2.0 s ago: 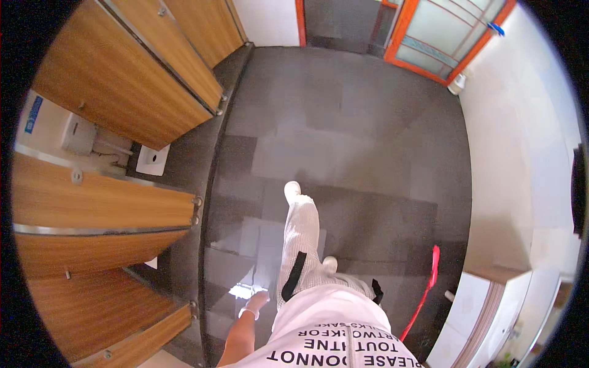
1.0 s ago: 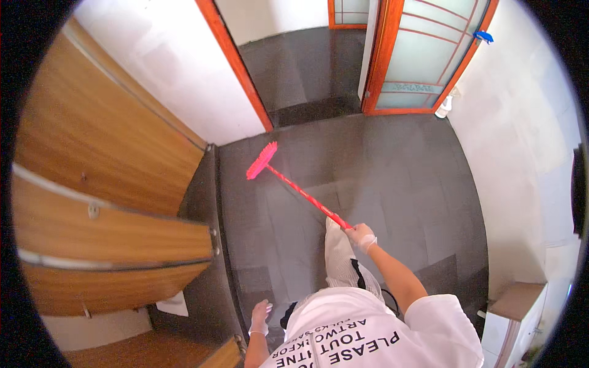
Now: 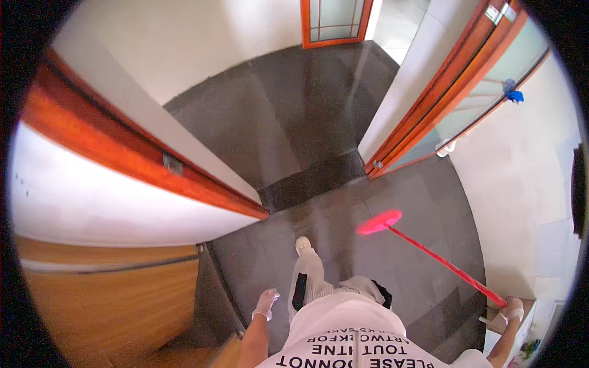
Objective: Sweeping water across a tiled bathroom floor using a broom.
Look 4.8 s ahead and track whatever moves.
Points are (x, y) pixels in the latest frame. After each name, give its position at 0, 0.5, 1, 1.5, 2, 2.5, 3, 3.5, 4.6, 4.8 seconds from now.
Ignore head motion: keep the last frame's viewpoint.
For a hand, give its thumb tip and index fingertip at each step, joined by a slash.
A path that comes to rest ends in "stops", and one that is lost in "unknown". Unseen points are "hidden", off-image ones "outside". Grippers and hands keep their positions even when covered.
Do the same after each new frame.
red broom: (431, 254) (357, 152) (344, 84) (328, 46) (290, 10) (290, 32) (310, 45) (382, 59) (399, 59) (391, 53)
left hand: (278, 297)/(279, 292) (271, 263)/(270, 258) (272, 186)/(274, 190) (258, 165)/(259, 165) (238, 130)/(239, 136) (234, 98)/(234, 103) (249, 81)/(250, 83) (296, 58)/(296, 61) (324, 34)/(321, 37) (345, 32)/(343, 36)
right hand: (503, 307)/(507, 309) (430, 211)/(432, 214) (386, 110)/(386, 111) (350, 52)/(350, 52) (300, 9)/(300, 10) (293, 39)/(293, 40) (317, 57)/(314, 59) (383, 71)/(379, 73) (381, 60)/(381, 59) (367, 47)/(368, 46)

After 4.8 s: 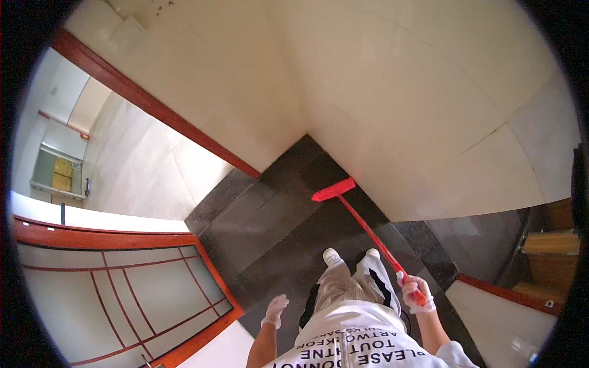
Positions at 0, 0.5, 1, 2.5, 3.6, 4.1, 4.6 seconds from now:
red broom: (364, 226) (319, 218) (372, 247) (388, 307) (484, 264) (474, 287) (492, 263)
left hand: (286, 301)/(286, 298) (292, 322)/(292, 319) (308, 320)/(308, 320) (307, 354)/(306, 351) (361, 338)/(359, 334) (372, 332)/(368, 325) (363, 337)/(358, 332)
right hand: (409, 275)/(402, 274) (368, 256)/(364, 254) (411, 281)/(404, 279) (405, 325)/(406, 327) (481, 301)/(483, 289) (487, 313)/(484, 306) (488, 299)/(489, 290)

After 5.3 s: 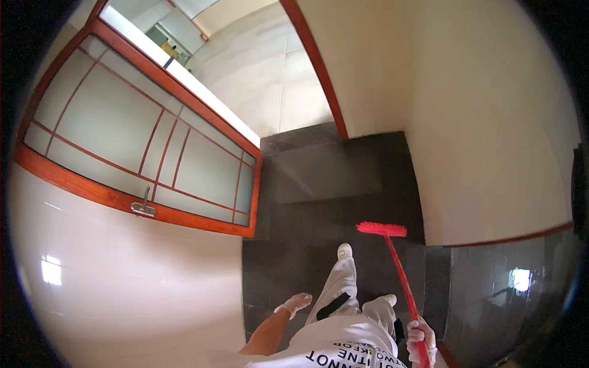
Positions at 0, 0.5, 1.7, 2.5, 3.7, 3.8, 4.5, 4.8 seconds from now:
red broom: (400, 271) (309, 173) (244, 170) (267, 286) (304, 352) (288, 350) (252, 312) (345, 345)
left hand: (307, 303)/(310, 297) (272, 274)/(273, 267) (258, 183)/(253, 184) (283, 301)/(279, 302) outside outside (266, 317)/(266, 318) (380, 346)/(380, 346)
right hand: (419, 319)/(417, 315) (322, 185)/(316, 186) (323, 134)/(325, 137) (328, 160)/(333, 161) (293, 166)/(297, 166) (292, 167)/(295, 167) (284, 165)/(287, 166) (283, 207)/(285, 207)

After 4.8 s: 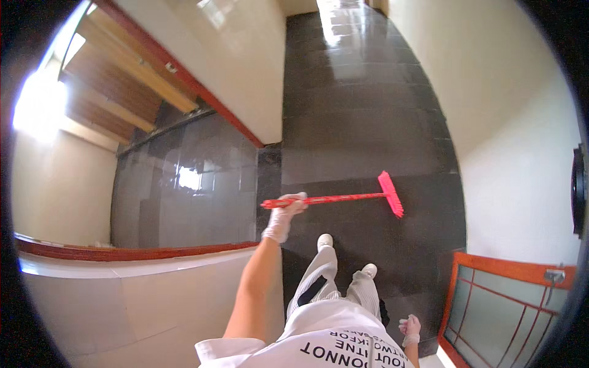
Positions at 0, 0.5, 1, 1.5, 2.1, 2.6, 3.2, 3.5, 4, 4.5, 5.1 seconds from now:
red broom: (341, 198) (204, 177) (189, 142) (255, 104) (197, 148) (158, 160) (221, 146) (241, 144) (239, 143) (173, 177) (192, 166)
left hand: (303, 202)/(304, 198) (194, 169)/(195, 170) (178, 129)/(180, 134) (243, 102)/(243, 104) (183, 154)/(183, 153) (170, 141)/(169, 138) (249, 124)/(246, 118) (244, 190)/(245, 194) (323, 215)/(332, 215) (249, 237)/(257, 238) (220, 228)/(225, 229)
right hand: (410, 316)/(408, 315) (381, 259)/(382, 254) (385, 256)/(384, 256) (385, 155)/(387, 157) (287, 131)/(288, 134) (235, 131)/(238, 135) (259, 110)/(260, 113) (289, 100)/(295, 100) (274, 95)/(283, 91) (199, 149)/(203, 147) (223, 138)/(225, 138)

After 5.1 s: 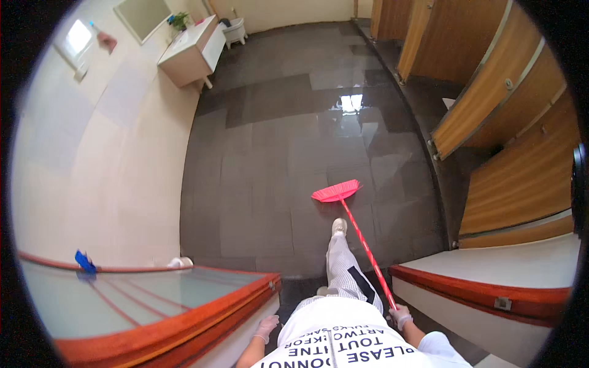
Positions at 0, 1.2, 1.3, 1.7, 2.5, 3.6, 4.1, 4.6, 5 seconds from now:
red broom: (361, 237) (344, 96) (345, 85) (367, 101) (392, 79) (359, 34) (375, 39) (350, 15) (376, 27)
left hand: (278, 320)/(279, 321) (257, 164)/(258, 171) (251, 146)/(251, 152) (267, 108)/(267, 112) (325, 69)/(323, 76) (312, 57)/(311, 61) (318, 44)/(318, 49) (342, 44)/(343, 48) (338, 37)/(337, 41)
right hand: (390, 311)/(390, 309) (378, 128)/(385, 133) (377, 110)/(383, 118) (401, 134)/(406, 141) (433, 93)/(438, 100) (392, 35)/(397, 38) (407, 39)/(410, 42) (379, 16)/(382, 19) (411, 22)/(413, 24)

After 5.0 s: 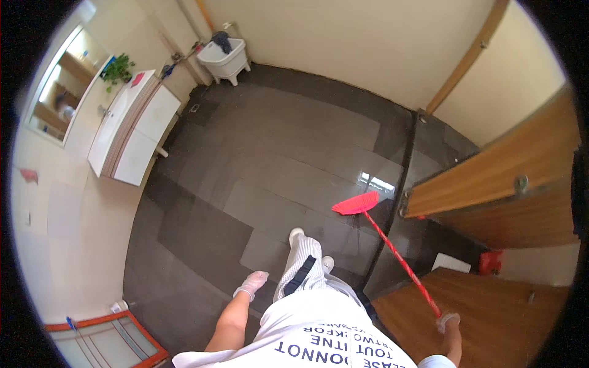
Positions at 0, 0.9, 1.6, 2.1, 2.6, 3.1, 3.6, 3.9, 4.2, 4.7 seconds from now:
red broom: (394, 250) (285, 112) (290, 82) (240, 64) (255, 79) (210, 72) (214, 80) (207, 74) (223, 75) (197, 65)
left hand: (265, 278)/(265, 277) (236, 211)/(237, 216) (245, 185)/(248, 194) (266, 148)/(270, 155) (246, 141)/(250, 149) (232, 145)/(236, 152) (215, 143)/(218, 148) (226, 150)/(230, 159) (216, 133)/(219, 137) (214, 102)/(218, 108)
right hand: (438, 320)/(442, 317) (341, 134)/(350, 136) (353, 85)/(354, 87) (278, 58)/(282, 59) (310, 68)/(312, 70) (244, 62)/(251, 62) (250, 70)/(257, 68) (240, 62)/(249, 64) (259, 57)/(267, 59) (230, 45)/(238, 44)

